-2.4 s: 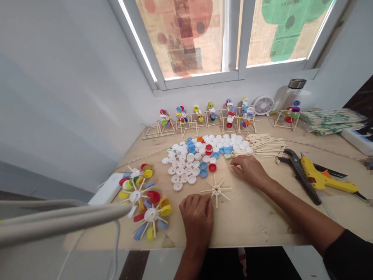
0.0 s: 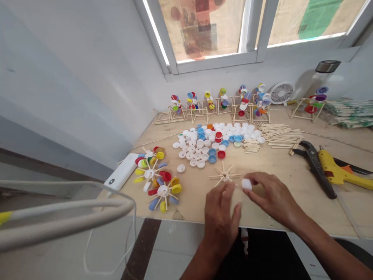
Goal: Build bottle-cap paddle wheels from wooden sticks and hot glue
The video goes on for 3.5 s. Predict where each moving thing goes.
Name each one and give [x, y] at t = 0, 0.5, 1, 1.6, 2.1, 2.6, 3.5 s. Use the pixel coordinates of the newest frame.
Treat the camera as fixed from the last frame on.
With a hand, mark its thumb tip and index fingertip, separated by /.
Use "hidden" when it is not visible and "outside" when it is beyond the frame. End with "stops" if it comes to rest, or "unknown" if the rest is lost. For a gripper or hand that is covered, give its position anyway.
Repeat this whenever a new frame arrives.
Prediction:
white bottle cap: [247, 184] [239, 167] [241, 170] stops
yellow hot glue gun: [335, 170] [335, 170] [335, 170] [333, 169] [337, 170] [289, 185] [246, 183]
left hand: [234, 203]/[234, 185] [216, 187]/[219, 183] [215, 184]/[219, 182] [215, 186]/[218, 182] [215, 186]/[218, 182] [215, 185]/[219, 184] [214, 184]/[218, 183]
right hand: [247, 189]/[244, 183] [243, 169]/[237, 165] [278, 171]/[271, 164] [344, 177]/[339, 166] [350, 177]/[343, 166] [283, 191]/[282, 185] [244, 191]/[252, 194]

